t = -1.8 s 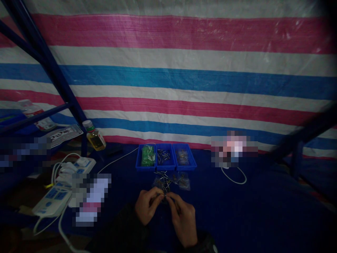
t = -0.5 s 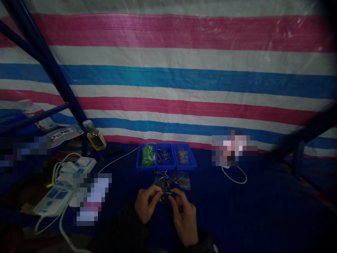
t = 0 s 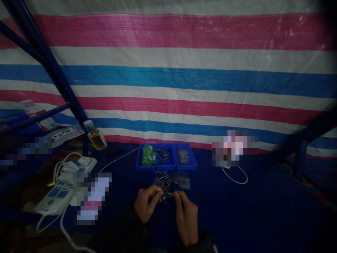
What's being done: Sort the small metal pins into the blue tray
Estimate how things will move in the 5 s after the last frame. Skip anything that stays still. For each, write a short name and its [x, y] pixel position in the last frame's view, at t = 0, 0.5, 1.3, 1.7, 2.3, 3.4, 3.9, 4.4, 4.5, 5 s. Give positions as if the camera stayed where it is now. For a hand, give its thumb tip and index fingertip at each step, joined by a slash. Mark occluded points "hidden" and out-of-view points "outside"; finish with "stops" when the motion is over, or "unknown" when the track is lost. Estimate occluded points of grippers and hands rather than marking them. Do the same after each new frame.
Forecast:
small metal pin: [167, 194] [160, 154] hidden hidden hidden hidden hidden hidden hidden hidden
small metal pin: hidden hidden hidden [165, 183] [164, 193] stops
left hand: [162, 193]/[162, 198] [160, 158]/[161, 156] [162, 185]/[163, 186] [161, 186]/[162, 183] [162, 192]/[162, 196] stops
right hand: [176, 194]/[171, 199] [177, 193]/[174, 198] [170, 188]/[171, 188] [171, 186]/[170, 187] [166, 196]/[164, 195] [166, 197]/[164, 195] [167, 196]/[164, 194] [167, 197]/[165, 195] [168, 196]/[165, 197] [170, 195]/[167, 199]

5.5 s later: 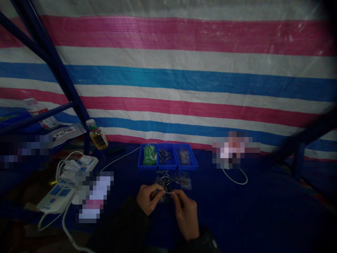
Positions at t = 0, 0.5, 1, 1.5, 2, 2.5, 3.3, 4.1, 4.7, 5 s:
left hand: [164, 191]/[164, 195] [164, 191]/[164, 196] [164, 190]/[163, 195] [166, 193]/[164, 197] [167, 194]/[164, 198] [164, 191]/[163, 195] [158, 192]/[157, 186] [158, 196]/[158, 196] [159, 199]/[159, 200] [165, 195]/[165, 191]
right hand: [173, 194]/[170, 198] [174, 193]/[171, 198] [172, 194]/[169, 195] [172, 194]/[171, 203] [171, 194]/[174, 208] [173, 194]/[167, 191] [174, 192]/[173, 196] [169, 198]/[167, 199] [169, 199]/[169, 196] [172, 196]/[171, 201]

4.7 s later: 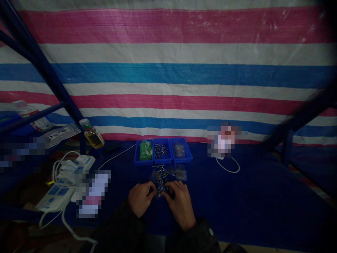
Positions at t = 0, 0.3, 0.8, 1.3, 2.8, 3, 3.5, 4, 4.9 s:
small clear plastic bag: [161, 189] [163, 185] [165, 183] [164, 187] [163, 187] [164, 187] [163, 188] [164, 187] [177, 161]
left hand: [155, 192]/[156, 193] [160, 188]/[161, 184] [164, 186]/[162, 191] [163, 189]/[163, 192] [161, 185]/[165, 185] [163, 188]/[163, 188] [160, 187]/[164, 189] [163, 188]/[164, 189] [147, 174]/[150, 171]
right hand: [165, 191]/[164, 188] [167, 188]/[166, 192] [168, 188]/[165, 190] [167, 189]/[167, 197] [168, 190]/[164, 188] [168, 189]/[164, 191] [169, 189]/[164, 189] [168, 189]/[164, 189] [187, 177]/[182, 170]

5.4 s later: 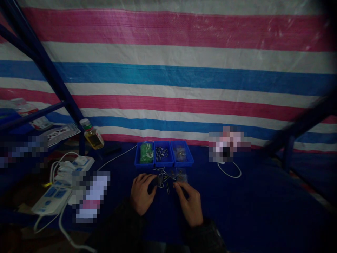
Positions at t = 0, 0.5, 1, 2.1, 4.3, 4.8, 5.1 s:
small clear plastic bag: [157, 181] [156, 182] [158, 181] [161, 189] [162, 185] stops
left hand: [154, 185]/[158, 176] [153, 179]/[155, 177] [155, 181]/[158, 179] [160, 189]/[161, 190] [159, 186]/[160, 187] stops
right hand: [177, 185]/[173, 183] [176, 168]/[179, 157] [172, 160]/[179, 147] [166, 190]/[162, 193] unknown

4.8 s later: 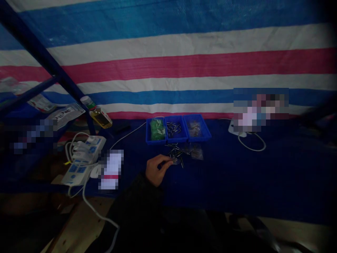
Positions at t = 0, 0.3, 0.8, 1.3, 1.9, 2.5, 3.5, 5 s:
small clear plastic bag: [175, 161] [176, 159] [173, 157] [172, 162] [175, 162] [174, 163] [190, 149] hidden
left hand: [172, 161]/[173, 162] [172, 160]/[173, 160] [171, 160]/[168, 154] [169, 160]/[176, 159] [169, 162]/[173, 163] [171, 162]/[172, 163] [167, 156]/[168, 155] [172, 162]/[173, 164]

